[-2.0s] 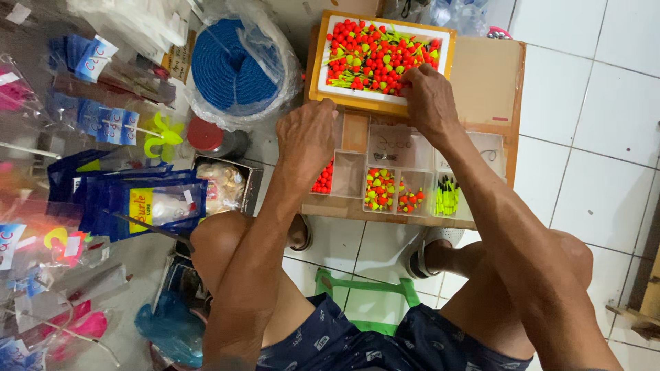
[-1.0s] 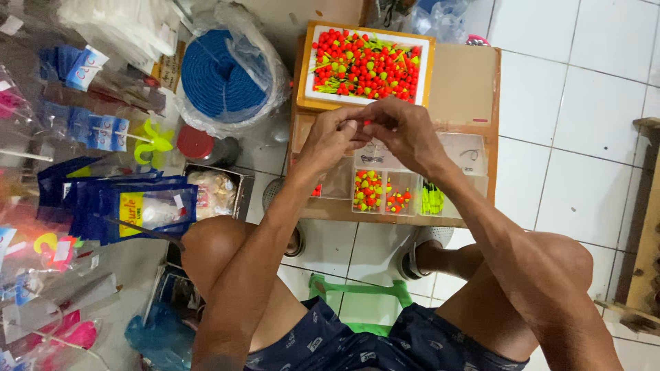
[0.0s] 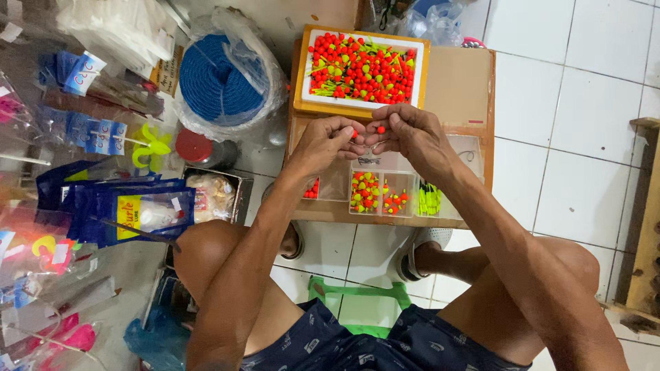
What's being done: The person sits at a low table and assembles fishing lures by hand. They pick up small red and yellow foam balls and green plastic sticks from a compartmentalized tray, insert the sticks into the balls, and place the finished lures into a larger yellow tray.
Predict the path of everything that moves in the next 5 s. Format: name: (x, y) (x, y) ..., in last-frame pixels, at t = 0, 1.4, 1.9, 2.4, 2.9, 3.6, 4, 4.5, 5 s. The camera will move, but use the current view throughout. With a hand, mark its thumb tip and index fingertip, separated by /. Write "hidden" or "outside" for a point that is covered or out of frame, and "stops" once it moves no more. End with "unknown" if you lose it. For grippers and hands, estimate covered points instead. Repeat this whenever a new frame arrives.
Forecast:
small red ball float: (381, 130) (344, 168) (344, 168) (344, 168) (344, 168) (344, 168) hidden hidden hidden
small red ball float: hidden hidden hidden hidden hidden (392, 87) (361, 123) (363, 142) (381, 153)
left hand: (351, 127)/(362, 126) (333, 158)/(335, 151) (339, 168)/(330, 157) (337, 162)/(330, 158) (336, 160)/(334, 152) (350, 116)/(358, 110) (346, 106)/(370, 105) (358, 123)/(377, 127) (385, 139)/(397, 137)
right hand: (389, 114)/(371, 115) (392, 113)/(390, 107) (376, 103)/(369, 88) (379, 100)/(379, 94) (383, 101)/(380, 94) (387, 96)/(385, 82) (360, 133)/(353, 118) (377, 139)/(359, 132) (388, 139)/(381, 133)

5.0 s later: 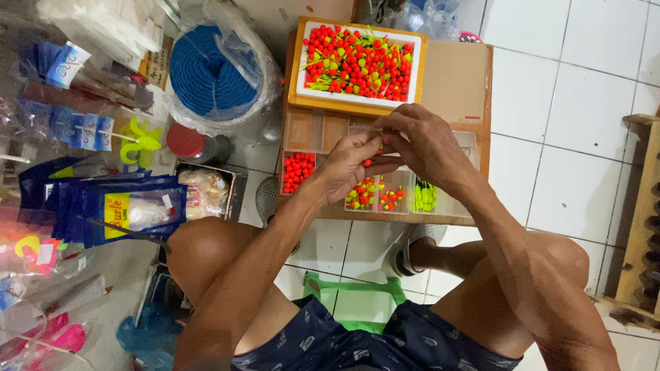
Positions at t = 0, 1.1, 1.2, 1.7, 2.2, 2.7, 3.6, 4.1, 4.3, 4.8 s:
small red ball float: (378, 151) (343, 137) (346, 139) (356, 141) (362, 143) (360, 143) (331, 168) (319, 179) stops
small red ball float: (367, 162) (349, 146) (352, 148) (363, 150) (362, 151) (361, 152) (327, 191) stops
left hand: (383, 137)/(395, 135) (342, 109)/(366, 111) (340, 106)/(369, 110) (341, 108)/(378, 110) (342, 116)/(376, 116) (331, 110)/(366, 113) (280, 81)/(318, 75) (280, 78)/(315, 72) (277, 76)/(310, 71) (285, 75)/(318, 72)
right hand: (386, 137)/(379, 131) (377, 194)/(375, 194) (376, 197)/(376, 195) (364, 156)/(366, 148) (361, 148)/(358, 140) (363, 146)/(356, 139) (338, 173)/(335, 174) (364, 95)/(361, 93) (394, 42)/(388, 40) (367, 32)/(372, 25)

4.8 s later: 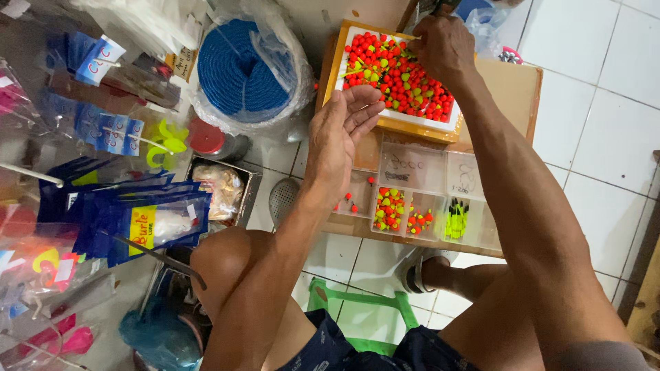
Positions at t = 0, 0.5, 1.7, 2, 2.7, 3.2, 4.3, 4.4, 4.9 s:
bunch of yellow-stemmed red floats: hidden hidden (382, 119) (385, 119) (388, 120) (389, 121) (366, 109) (365, 110) (369, 123)
left hand: (335, 93)/(369, 91) (347, 96)/(381, 97) (383, 125)/(388, 103) (385, 129)/(393, 107) (386, 130)/(398, 109) (389, 130)/(398, 111) (358, 110)/(369, 102) (359, 111)/(371, 105) (362, 113)/(371, 108)
right hand: (411, 42)/(418, 36) (425, 39)/(422, 44) (396, 66)/(393, 72) (412, 38)/(381, 25) (391, 33)/(389, 39) (396, 39)/(390, 43) (390, 130)/(371, 118) (383, 137)/(366, 126) (400, 46)/(400, 51)

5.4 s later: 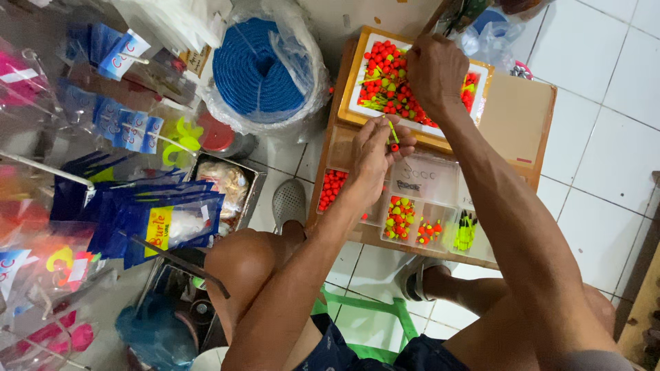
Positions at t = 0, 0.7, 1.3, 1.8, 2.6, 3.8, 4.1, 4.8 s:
bunch of yellow-stemmed red floats: (394, 136) (403, 136) (442, 185) (445, 192) (440, 191) (441, 191) (439, 190) (457, 230)
thin yellow stick float: hidden (447, 135) (461, 195) (478, 213) (470, 203) (471, 215) (485, 232) hidden
left hand: (387, 122)/(398, 121) (394, 126)/(406, 124) (449, 194)/(452, 185) (447, 192)/(453, 188) (444, 193)/(450, 191) (452, 199)/(453, 192) (444, 193)/(452, 190) (466, 219)/(476, 220)
right hand: (420, 51)/(422, 56) (447, 121)/(437, 122) (461, 195)/(460, 193) (479, 200)/(479, 199) (490, 201)/(484, 189) (486, 220)/(478, 217) (494, 239)/(490, 236) (476, 223)/(470, 212)

